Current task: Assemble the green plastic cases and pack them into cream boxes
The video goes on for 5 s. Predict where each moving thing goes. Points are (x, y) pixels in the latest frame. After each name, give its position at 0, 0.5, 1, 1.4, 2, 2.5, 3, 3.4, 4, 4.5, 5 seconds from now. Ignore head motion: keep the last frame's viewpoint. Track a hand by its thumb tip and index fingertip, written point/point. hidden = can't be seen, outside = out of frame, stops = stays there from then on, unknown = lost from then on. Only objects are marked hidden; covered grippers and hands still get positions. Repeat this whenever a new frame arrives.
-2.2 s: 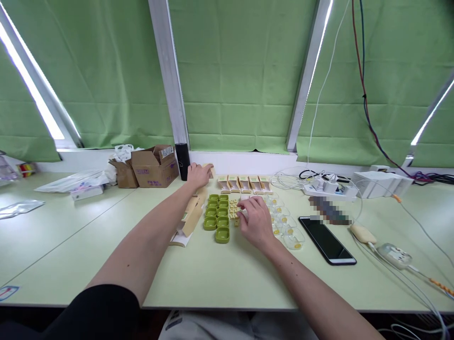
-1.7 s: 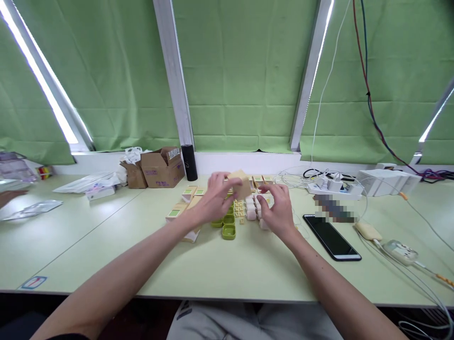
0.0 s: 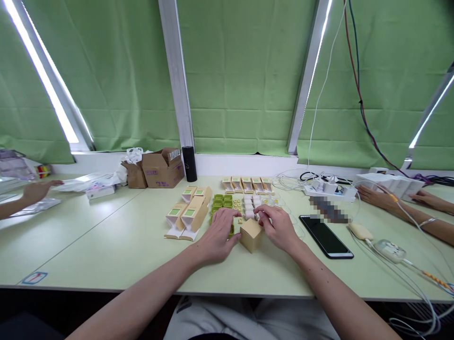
cream cardboard box: (250, 235) (251, 234) (248, 212) (239, 205) (237, 205) (238, 209) (238, 206) (238, 204) (237, 203) (235, 203) (233, 203)
left hand: (238, 235)/(241, 219) (254, 255)/(242, 230) (248, 223)/(240, 210) (235, 214)/(236, 202) (230, 213)/(237, 204) (231, 215)/(239, 204) (228, 215)/(234, 200) (228, 215)/(235, 206) (228, 215)/(234, 193) (226, 214)/(231, 193) (226, 213)/(230, 192)
right hand: (261, 213)/(255, 216) (262, 211)/(258, 213) (266, 201)/(263, 198) (245, 206)/(244, 190) (243, 215)/(242, 196) (243, 216)/(242, 198) (248, 208)/(249, 196) (261, 202)/(255, 194) (259, 206)/(245, 199) (250, 211)/(238, 204) (248, 212)/(239, 206)

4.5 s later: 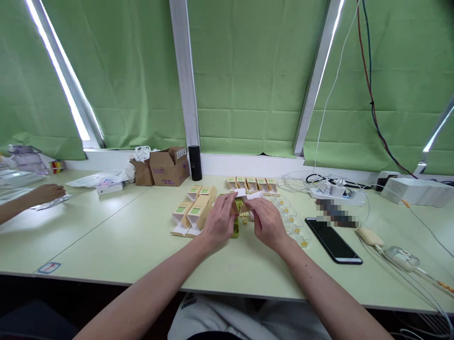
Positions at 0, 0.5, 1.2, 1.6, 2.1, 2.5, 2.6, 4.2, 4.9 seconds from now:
cream cardboard box: (240, 203) (239, 202) (242, 202) (241, 200) (241, 201) (244, 201) (245, 201) (237, 200) (230, 195)
green plastic cap with white insert: (239, 204) (239, 204) (245, 208) (244, 205) (258, 204) (246, 222) (244, 225) hidden (255, 228)
clear plastic case base: hidden hidden hidden hidden (251, 201) hidden hidden hidden (251, 236)
left hand: (231, 213)/(237, 193) (231, 212)/(236, 192) (235, 215)/(245, 198) (235, 214)/(241, 195) (232, 211)/(240, 193) (233, 212)/(244, 198) (236, 214)/(246, 199) (227, 208)/(234, 189) (227, 205)/(224, 185)
right hand: (256, 211)/(244, 204) (253, 212)/(245, 205) (248, 208)/(248, 212) (251, 205)/(252, 211) (264, 197)/(264, 202) (245, 209)/(251, 215) (243, 211)/(249, 216) unknown

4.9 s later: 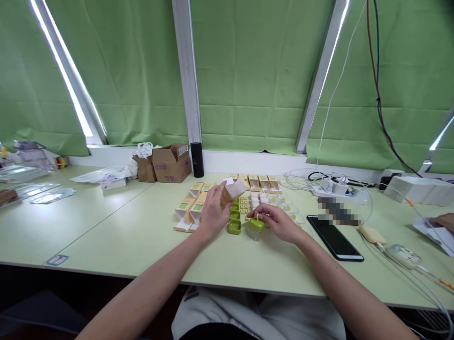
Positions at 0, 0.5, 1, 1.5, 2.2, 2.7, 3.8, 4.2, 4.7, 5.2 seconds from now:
cream cardboard box: (232, 192) (231, 192) (231, 190) (232, 191) (237, 192) (245, 187) stops
left hand: (229, 201)/(227, 181) (231, 197)/(224, 181) (230, 196)/(225, 183) (229, 196)/(228, 186) (230, 194)/(229, 187) (237, 203)/(236, 186) (238, 203)/(236, 188) (237, 209)/(235, 189) (240, 205)/(235, 190) (231, 202)/(235, 190)
right hand: (257, 215)/(256, 220) (258, 215)/(253, 219) (257, 215)/(251, 219) (257, 224)/(251, 226) (242, 195)/(239, 197) (249, 190)/(249, 191) (243, 196)/(248, 193) (243, 196)/(245, 195) (245, 194)/(245, 196) (246, 192)/(250, 197)

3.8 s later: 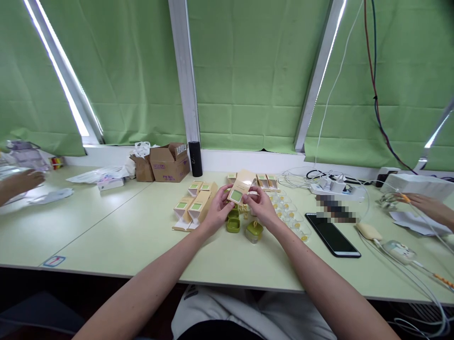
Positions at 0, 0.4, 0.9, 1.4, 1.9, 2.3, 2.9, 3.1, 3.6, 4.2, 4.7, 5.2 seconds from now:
cream cardboard box: (241, 188) (241, 189) (241, 188) (243, 189) (241, 190) (242, 192) (242, 194) (242, 194) (237, 191) (240, 198) (219, 165) (216, 173)
left hand: (237, 202)/(234, 187) (236, 208)/(234, 188) (238, 203)/(233, 189) (230, 201)/(233, 188) (240, 206)/(233, 188) (238, 203)/(233, 189) (237, 201)/(236, 193) (237, 200)/(234, 196) (228, 196)/(226, 195) (221, 198)/(226, 203) (216, 173)/(211, 175) (218, 172)/(211, 174)
right hand: (242, 194)/(247, 192) (242, 195)/(243, 193) (243, 192)/(244, 195) (245, 190)/(249, 195) (244, 192)/(243, 198) (244, 192)/(242, 196) (244, 194)/(244, 195) (244, 193)/(243, 195) (253, 189)/(252, 193) stops

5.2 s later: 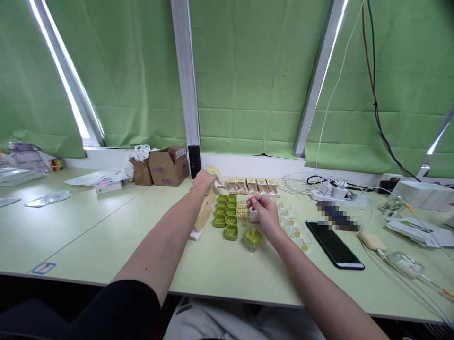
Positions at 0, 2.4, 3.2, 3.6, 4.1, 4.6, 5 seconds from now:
green plastic cap with white insert: (253, 237) (239, 201) (242, 201) (247, 200) (243, 203) (240, 204) (240, 205)
clear plastic case base: (251, 245) (242, 209) (245, 207) (252, 203) (248, 207) stops
left hand: (217, 177)/(210, 179) (241, 210)/(242, 193) (237, 203)/(238, 191) (237, 203)/(240, 199) (235, 200)/(238, 198) (236, 201)/(235, 202) (235, 202)/(233, 206)
right hand: (250, 196)/(249, 201) (242, 210)/(247, 198) (249, 204)/(250, 198) (255, 199)/(249, 202) (250, 207)/(252, 198) (241, 216)/(247, 199) (240, 215)/(246, 197)

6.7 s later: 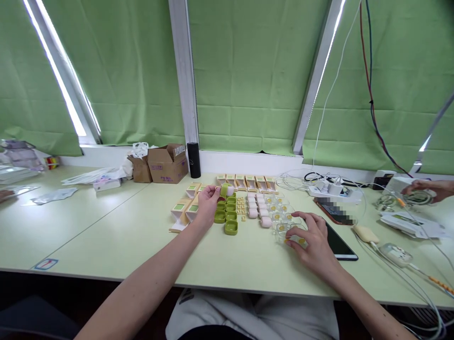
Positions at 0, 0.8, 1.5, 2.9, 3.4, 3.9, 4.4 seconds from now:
green plastic cap with white insert: (226, 191) (227, 191) (231, 200) (240, 198) stops
left hand: (224, 186)/(219, 191) (226, 191)/(220, 195) (229, 198)/(224, 201) (229, 191)/(227, 192) (238, 200)/(236, 192) stops
right hand: (291, 238)/(288, 240) (274, 223)/(271, 211) (239, 204)/(231, 196) (242, 195)/(246, 194) (238, 202)/(240, 195) stops

